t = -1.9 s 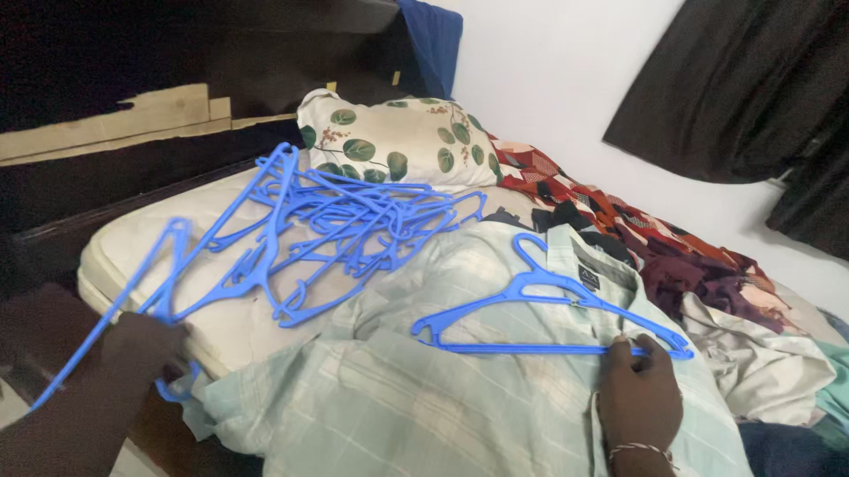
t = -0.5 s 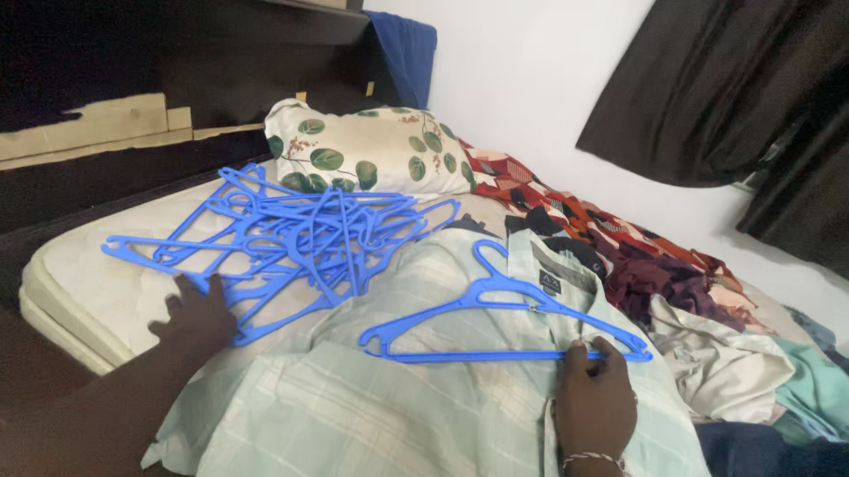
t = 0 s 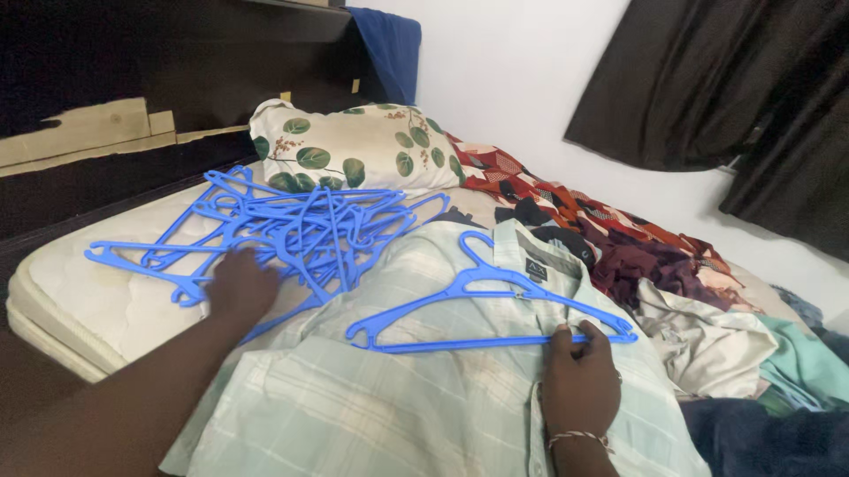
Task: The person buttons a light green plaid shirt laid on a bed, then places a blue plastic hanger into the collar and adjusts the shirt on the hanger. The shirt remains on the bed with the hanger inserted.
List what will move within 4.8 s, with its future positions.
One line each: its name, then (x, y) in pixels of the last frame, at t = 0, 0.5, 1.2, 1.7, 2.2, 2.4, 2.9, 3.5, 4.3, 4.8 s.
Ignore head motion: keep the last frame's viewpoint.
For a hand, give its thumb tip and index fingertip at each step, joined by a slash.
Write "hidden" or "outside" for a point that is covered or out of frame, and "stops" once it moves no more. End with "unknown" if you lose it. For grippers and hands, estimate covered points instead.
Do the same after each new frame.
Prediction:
blue plastic hanger: (488, 305) (500, 304) (512, 311) (518, 315) (744, 126) (583, 208) (529, 333) (529, 312) (581, 335) (604, 349)
left hand: (276, 270)/(253, 257) (505, 332)/(498, 294) (517, 372)/(503, 304) (516, 366)/(513, 334) (605, 160)/(600, 173) (537, 204)/(546, 216) (506, 310)/(509, 326) (505, 322)/(473, 279) (554, 392)/(575, 377) outside
right hand: (561, 329)/(582, 327) (565, 331)/(585, 328) (565, 350)/(599, 338) (562, 365)/(615, 351) (573, 382)/(659, 363) (574, 384)/(648, 362) (598, 375)/(588, 364) (548, 391)/(560, 359) (620, 386)/(621, 362) (613, 396)/(624, 369)

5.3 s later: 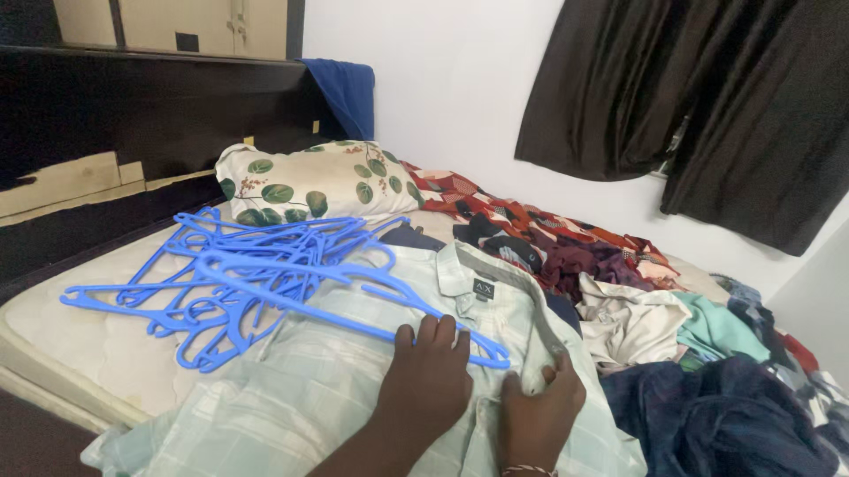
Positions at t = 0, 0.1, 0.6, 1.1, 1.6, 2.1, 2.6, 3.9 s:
blue plastic hanger: (356, 294) (364, 295) (401, 317) (403, 319) (419, 314) (413, 312) (409, 299) (446, 294)
light green plaid shirt: (391, 387) (390, 389) (394, 397) (396, 404) (396, 406) (396, 396) (396, 392) (402, 382)
left hand: (458, 369)/(461, 336) (463, 375)/(468, 347) (414, 325)/(397, 281) (419, 355)/(402, 311) (437, 357)/(455, 343) (407, 346)/(359, 284) (374, 319)/(282, 273) (360, 292)/(341, 262)
right hand: (516, 375)/(563, 351) (522, 376)/(568, 351) (504, 378)/(494, 355) (512, 379)/(502, 355) (487, 374)/(476, 353) (506, 384)/(518, 346) (508, 382)/(517, 347) (505, 380)/(502, 344)

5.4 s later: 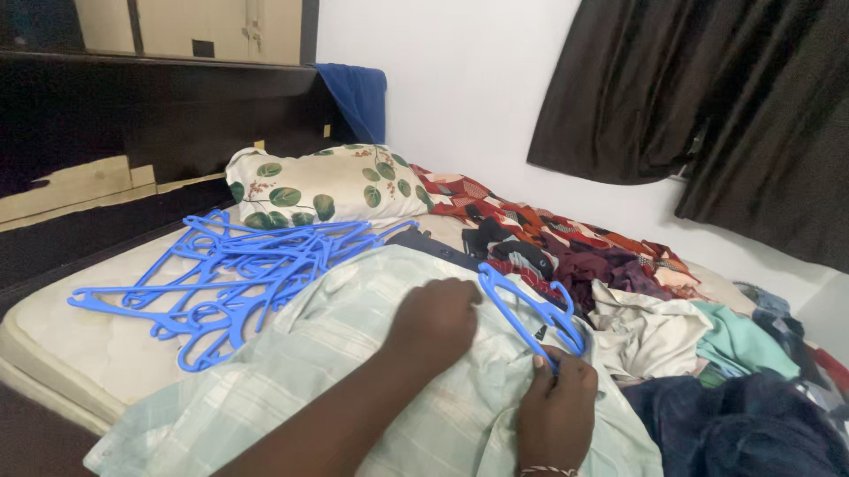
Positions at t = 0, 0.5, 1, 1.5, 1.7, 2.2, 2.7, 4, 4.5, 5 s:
blue plastic hanger: (541, 325) (530, 325) (524, 321) (525, 320) (525, 321) (525, 319) (522, 324) (518, 325) (519, 331) (526, 339)
light green plaid shirt: (411, 387) (414, 390) (416, 382) (414, 380) (417, 382) (418, 379) (421, 377) (419, 375) (426, 365) (426, 360)
left hand: (469, 307)/(474, 300) (501, 354)/(487, 330) (472, 299)/(462, 299) (437, 279)/(444, 296) (438, 279)/(443, 288) (441, 279)/(431, 288) (444, 293)/(434, 284) (447, 283)/(433, 281) (429, 286)/(419, 288) (469, 300)/(463, 302)
right hand: (541, 360)/(547, 353) (526, 358)/(529, 351) (511, 351)/(525, 346) (513, 351)/(524, 346) (514, 355)/(521, 350) (509, 355)/(516, 346) (506, 363)/(509, 350) (494, 359)/(500, 352) (475, 362)/(479, 349) (473, 391)/(477, 353)

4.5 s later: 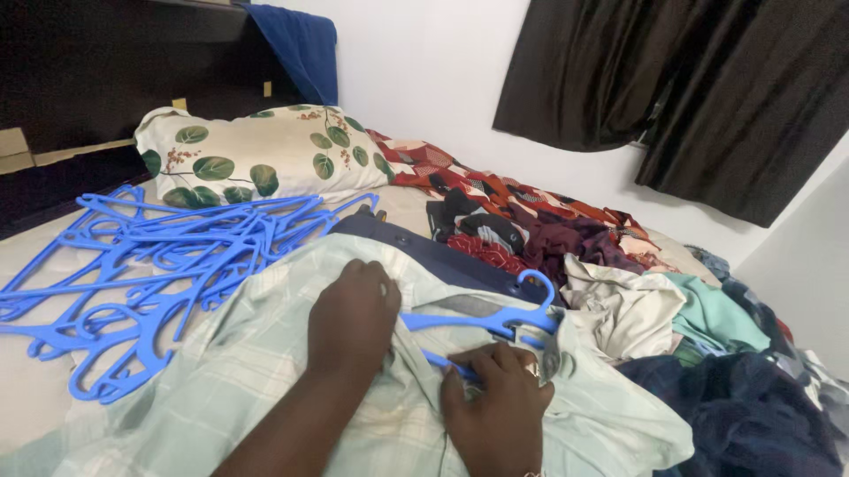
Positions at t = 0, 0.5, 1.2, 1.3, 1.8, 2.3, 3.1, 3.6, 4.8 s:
blue plastic hanger: (501, 331) (507, 336) (503, 319) (496, 302) (459, 266) (464, 276) stops
light green plaid shirt: (391, 382) (391, 374) (390, 372) (387, 366) (391, 340) (388, 351) (395, 397) (393, 404) (382, 407)
left hand: (393, 282)/(380, 285) (444, 301)/(435, 301) (449, 327)/(447, 314) (453, 317)/(449, 298) (428, 318)/(427, 304) (434, 325)/(440, 299) (455, 346)/(448, 336) (456, 344)/(450, 336) (443, 331)/(441, 334)
right hand: (451, 374)/(455, 358) (448, 405)/(452, 358) (477, 358)/(480, 337) (471, 335)/(472, 319) (494, 278)/(500, 250) (504, 313)/(519, 306) (471, 337)/(475, 342) (481, 337)/(494, 340) (459, 344)/(464, 338)

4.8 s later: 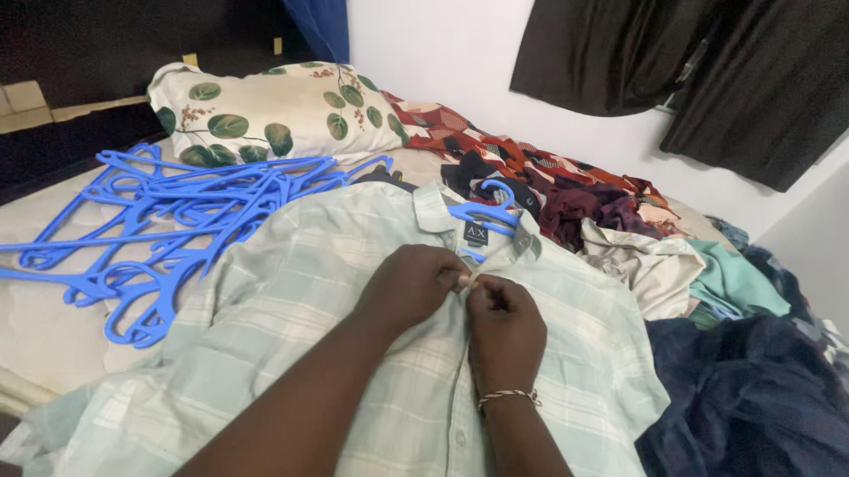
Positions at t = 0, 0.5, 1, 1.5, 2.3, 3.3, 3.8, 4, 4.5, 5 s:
light green plaid shirt: (405, 344) (404, 346) (401, 348) (403, 342) (409, 347) (400, 376) (405, 385) (399, 383) (405, 377) (411, 382)
left hand: (462, 276)/(459, 280) (462, 271)/(455, 284) (469, 279)/(451, 284) (485, 329)/(464, 330) (456, 305)/(456, 291) (490, 286)/(479, 288) (490, 285)/(483, 281) (493, 261)/(479, 261) (488, 264)/(481, 267) (496, 261)/(482, 262)
right hand: (477, 288)/(481, 283) (466, 280)/(476, 292) (479, 285)/(478, 287) (498, 327)/(496, 325) (522, 303)/(537, 313) (499, 290)/(510, 294) (499, 283)/(509, 291) (504, 262)/(507, 261) (506, 271)/(510, 279) (503, 266)/(508, 277)

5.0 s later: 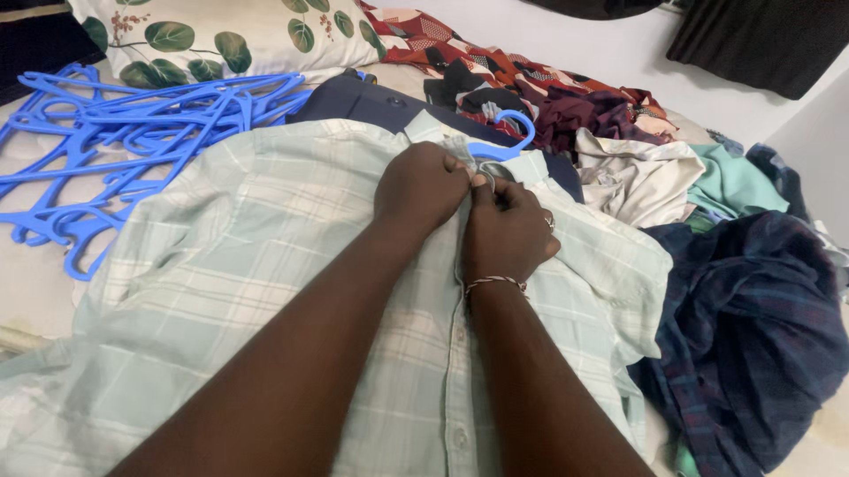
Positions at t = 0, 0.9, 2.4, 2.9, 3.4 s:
left hand: (470, 174)/(455, 177) (482, 176)/(449, 202) (465, 167)/(447, 147) (452, 162)/(461, 121) (435, 157)/(427, 133)
right hand: (477, 178)/(484, 192) (471, 186)/(476, 190) (483, 178)/(488, 195) (471, 195)/(500, 177) (495, 185)/(501, 191)

